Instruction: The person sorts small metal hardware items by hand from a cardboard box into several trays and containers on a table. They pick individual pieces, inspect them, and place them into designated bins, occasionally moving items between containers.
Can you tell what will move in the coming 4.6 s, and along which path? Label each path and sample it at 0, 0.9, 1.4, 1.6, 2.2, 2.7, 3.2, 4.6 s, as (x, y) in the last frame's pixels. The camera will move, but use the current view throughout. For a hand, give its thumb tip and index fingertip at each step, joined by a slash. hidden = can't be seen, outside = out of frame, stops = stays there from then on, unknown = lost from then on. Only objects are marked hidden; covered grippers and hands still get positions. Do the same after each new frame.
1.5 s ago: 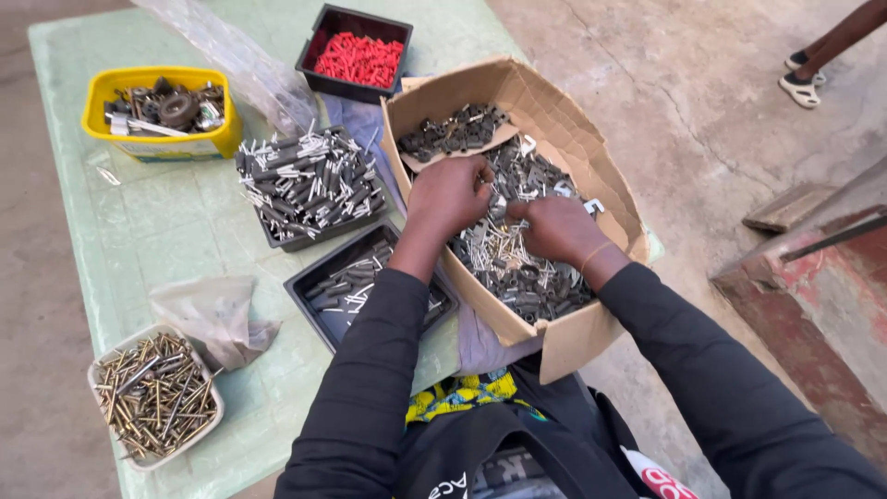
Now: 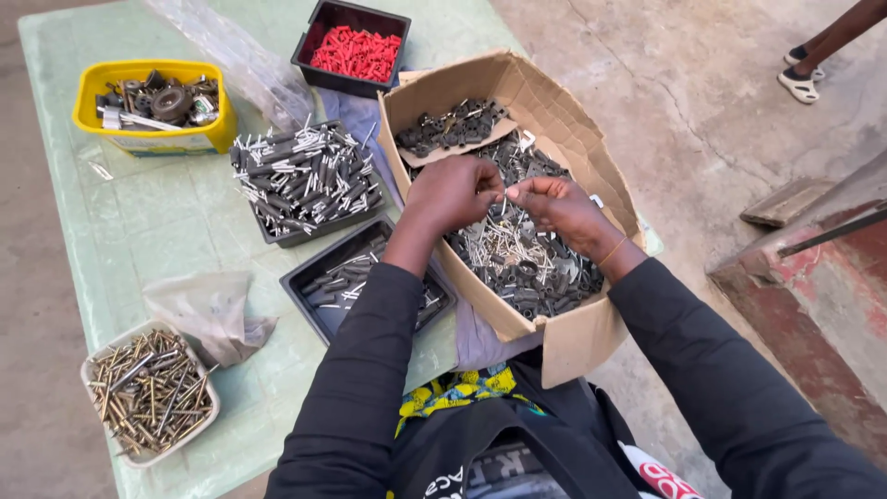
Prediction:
left hand: (497, 196)/(492, 200) (495, 178)/(496, 176) (483, 178)/(484, 175) (481, 179)/(482, 177) (482, 181)/(481, 180) (492, 209)/(487, 204) (480, 195)/(470, 191) (474, 194)/(472, 199)
right hand: (511, 194)/(509, 198) (548, 167)/(532, 167) (513, 221)/(509, 203) (514, 221)/(513, 209) (511, 238)/(508, 236) (511, 207)/(507, 198) (488, 230)/(484, 217) (521, 242)/(515, 233)

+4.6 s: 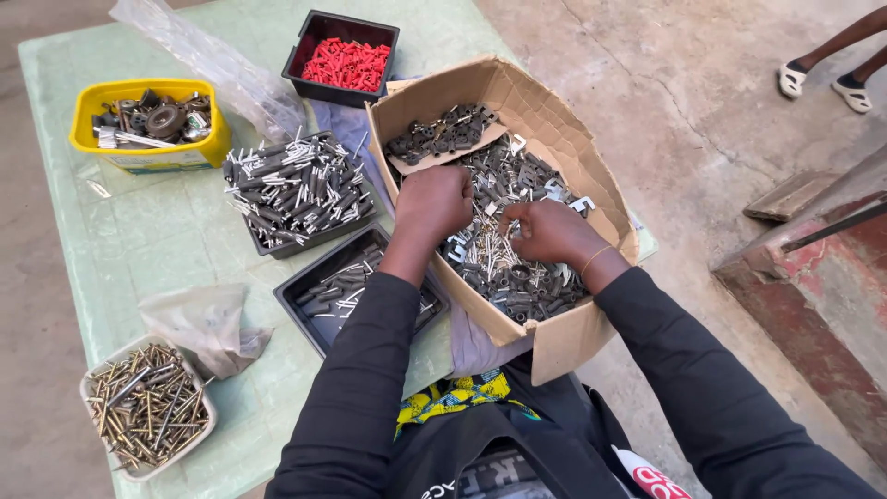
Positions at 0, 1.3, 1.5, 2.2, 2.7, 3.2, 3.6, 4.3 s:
left hand: (464, 198)/(463, 203) (470, 136)/(496, 140) (449, 147)/(467, 137) (447, 148)/(460, 138) (451, 150)/(462, 140) stops
right hand: (512, 245)/(507, 236) (503, 134)/(492, 127) (505, 154)/(496, 143) (506, 230)/(501, 222) (500, 236)/(502, 227) (493, 223)/(491, 224) (503, 237)/(503, 227) (503, 220)/(495, 218)

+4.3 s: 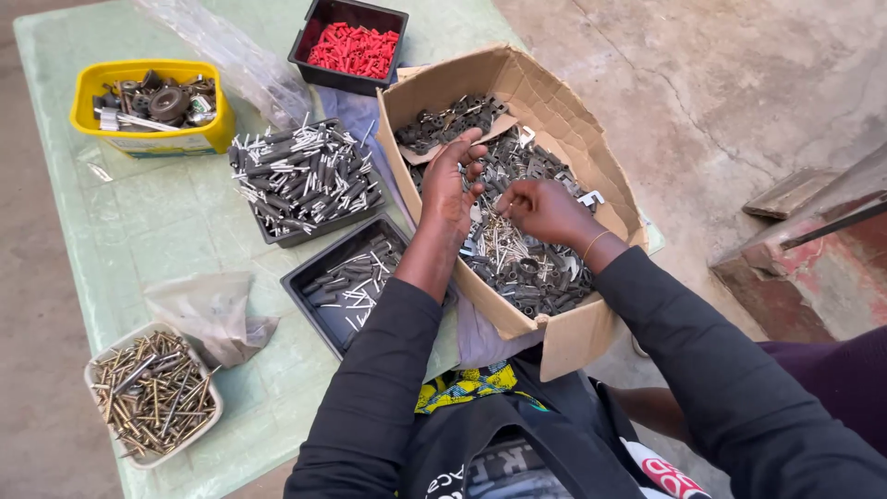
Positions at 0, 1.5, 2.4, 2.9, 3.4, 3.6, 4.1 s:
bunch of small silver washers: (463, 173) (465, 175) (464, 178) (466, 179) (478, 187) (485, 192) (476, 182)
small silver screw: hidden hidden hidden (518, 198) (537, 162) (529, 164) (536, 160)
left hand: (468, 143)/(477, 131) (469, 144)/(478, 132) (460, 150)/(476, 135) (466, 149)/(475, 139) (470, 135)/(495, 157) (472, 134)/(508, 165) (486, 147)/(498, 147)
right hand: (512, 214)/(504, 211) (508, 207)/(490, 208) (508, 252)/(499, 239) (510, 212)/(505, 196) (525, 165)/(532, 149) (514, 170)/(522, 152) (524, 165)/(531, 149)

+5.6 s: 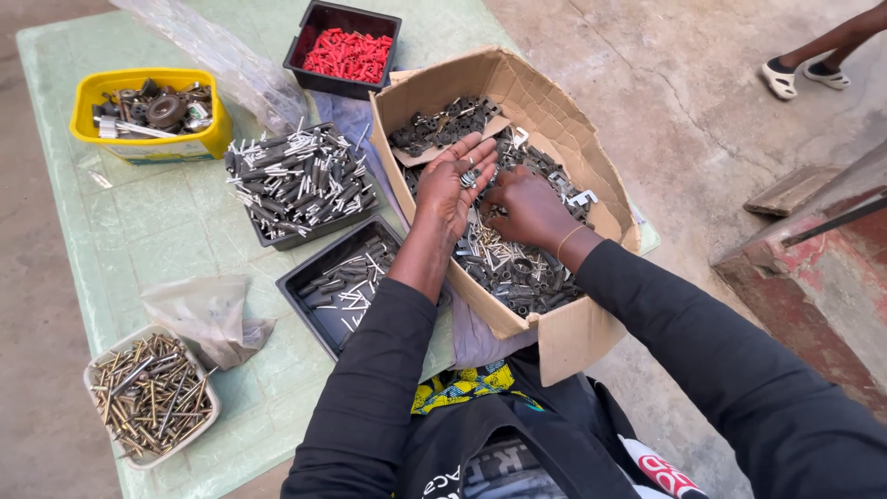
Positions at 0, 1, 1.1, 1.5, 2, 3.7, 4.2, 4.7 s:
left hand: (471, 161)/(480, 135) (480, 165)/(489, 143) (479, 166)/(488, 143) (479, 165)/(489, 142) (449, 133)/(485, 142) (27, 172)/(36, 138) (55, 2)/outside (156, 333)/(159, 321)
right hand: (490, 223)/(488, 212) (494, 179)/(493, 166) (493, 179)/(494, 168) (489, 188)/(491, 172) (508, 173)/(507, 161) (515, 205)/(516, 202) unknown

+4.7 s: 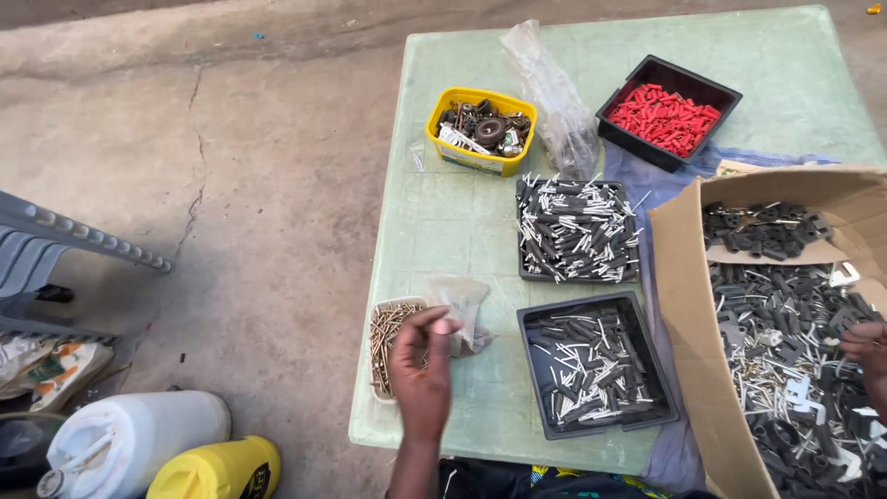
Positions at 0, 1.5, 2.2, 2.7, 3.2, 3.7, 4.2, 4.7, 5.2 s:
left hand: (443, 323)/(446, 313) (808, 311)/(790, 311) (730, 312)/(726, 310) (741, 331)/(736, 338) (735, 338)/(736, 344) (740, 343)/(732, 345) (731, 329)/(726, 330) (740, 330)/(732, 329) (736, 324)/(729, 327)
right hand: (858, 329)/(852, 323) (800, 359)/(815, 344) (811, 316)/(827, 301) (772, 371)/(780, 369) (784, 384)/(772, 370) (755, 398)/(758, 368) (735, 416)/(754, 362) (721, 413)/(736, 357) (748, 392)/(753, 375)

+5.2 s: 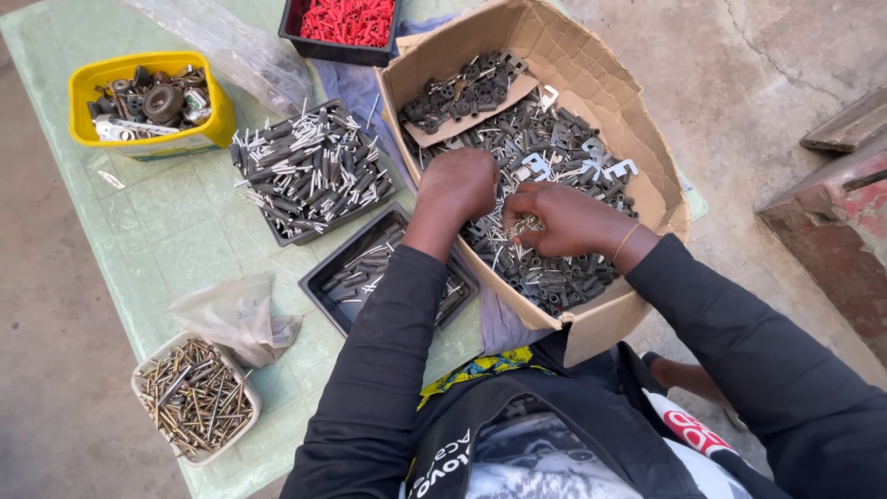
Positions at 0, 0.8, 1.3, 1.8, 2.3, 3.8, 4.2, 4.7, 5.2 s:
left hand: (486, 188)/(486, 192) (489, 171)/(489, 179) (483, 179)/(486, 187) (460, 116)/(471, 116) (451, 127)/(474, 120) (472, 140)/(496, 141) (477, 155)/(497, 160) (497, 192)/(517, 187) (500, 189)/(518, 182)
right hand: (513, 241)/(511, 224) (523, 196)/(514, 192) (529, 123)/(528, 92) (487, 243)/(469, 192) (488, 264)/(471, 228) (503, 262)/(470, 226) (522, 214)/(511, 200) (558, 314)/(522, 246) (561, 307)/(516, 253)

